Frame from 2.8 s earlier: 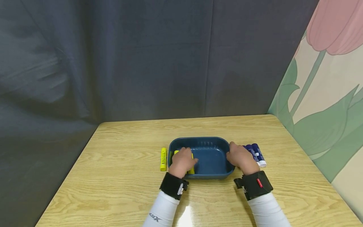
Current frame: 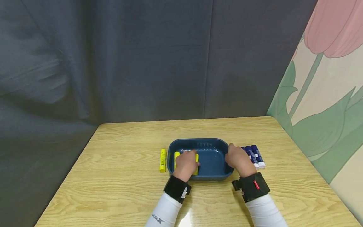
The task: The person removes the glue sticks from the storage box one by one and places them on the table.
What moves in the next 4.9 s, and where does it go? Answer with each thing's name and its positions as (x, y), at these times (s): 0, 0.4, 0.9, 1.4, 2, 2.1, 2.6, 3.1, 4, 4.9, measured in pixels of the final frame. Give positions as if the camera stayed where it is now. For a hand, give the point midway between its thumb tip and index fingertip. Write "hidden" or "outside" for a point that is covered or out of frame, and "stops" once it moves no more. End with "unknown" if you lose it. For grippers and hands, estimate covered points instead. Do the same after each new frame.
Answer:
yellow glue stick: (196, 164) (196, 164) (196, 163) (197, 164) (197, 163) (198, 163) (196, 161) (188, 158) (162, 149) (154, 157)
left hand: (203, 159) (202, 157) (202, 158) (201, 158) (203, 158) (203, 158) (202, 155) (195, 150) (167, 141) (159, 149)

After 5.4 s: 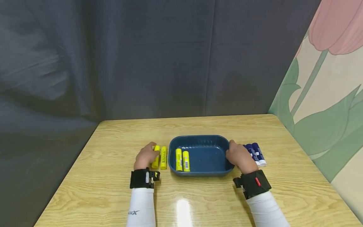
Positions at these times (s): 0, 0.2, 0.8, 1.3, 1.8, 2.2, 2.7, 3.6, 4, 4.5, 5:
left hand: (161, 148) (160, 147) (160, 146) (166, 140) (195, 148) (201, 153) (199, 157) (194, 157) (193, 159) (192, 156) (192, 155)

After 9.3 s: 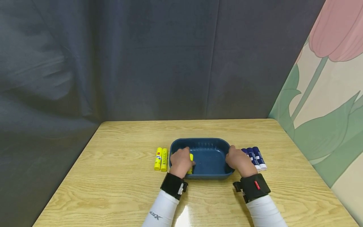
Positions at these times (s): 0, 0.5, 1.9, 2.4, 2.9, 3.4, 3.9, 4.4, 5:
yellow glue stick: (191, 163) (191, 162) (165, 150) (151, 154) (149, 157) stops
left hand: (196, 157) (196, 157) (170, 141) (156, 145) (154, 149) stops

